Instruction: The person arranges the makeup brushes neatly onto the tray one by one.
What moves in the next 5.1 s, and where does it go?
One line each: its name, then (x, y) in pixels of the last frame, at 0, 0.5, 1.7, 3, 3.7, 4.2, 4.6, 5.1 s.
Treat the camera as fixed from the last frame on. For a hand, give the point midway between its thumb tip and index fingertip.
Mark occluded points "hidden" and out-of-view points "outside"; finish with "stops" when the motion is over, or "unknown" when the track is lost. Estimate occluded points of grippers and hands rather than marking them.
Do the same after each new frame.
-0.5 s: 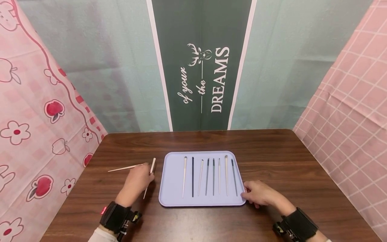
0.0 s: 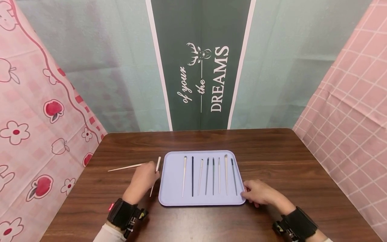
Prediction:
cream makeup brush with short tip: (155, 176) (163, 176) (174, 176) stops
left hand: (158, 175) (165, 174) (177, 174) (179, 174) (179, 172) (171, 171) (159, 172) (143, 173)

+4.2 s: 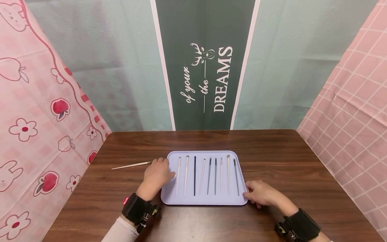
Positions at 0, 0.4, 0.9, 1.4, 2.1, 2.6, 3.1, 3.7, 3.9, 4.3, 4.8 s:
cream makeup brush with brown bristles: (132, 165) (132, 165) (132, 165) (132, 165) (132, 166) (133, 166) (133, 166) (133, 166) (134, 168) (139, 174) (149, 175)
left hand: (173, 171) (161, 170) (146, 172) (139, 170) (138, 168) (139, 169) (138, 168) (139, 167) (140, 167) (143, 168) (153, 169)

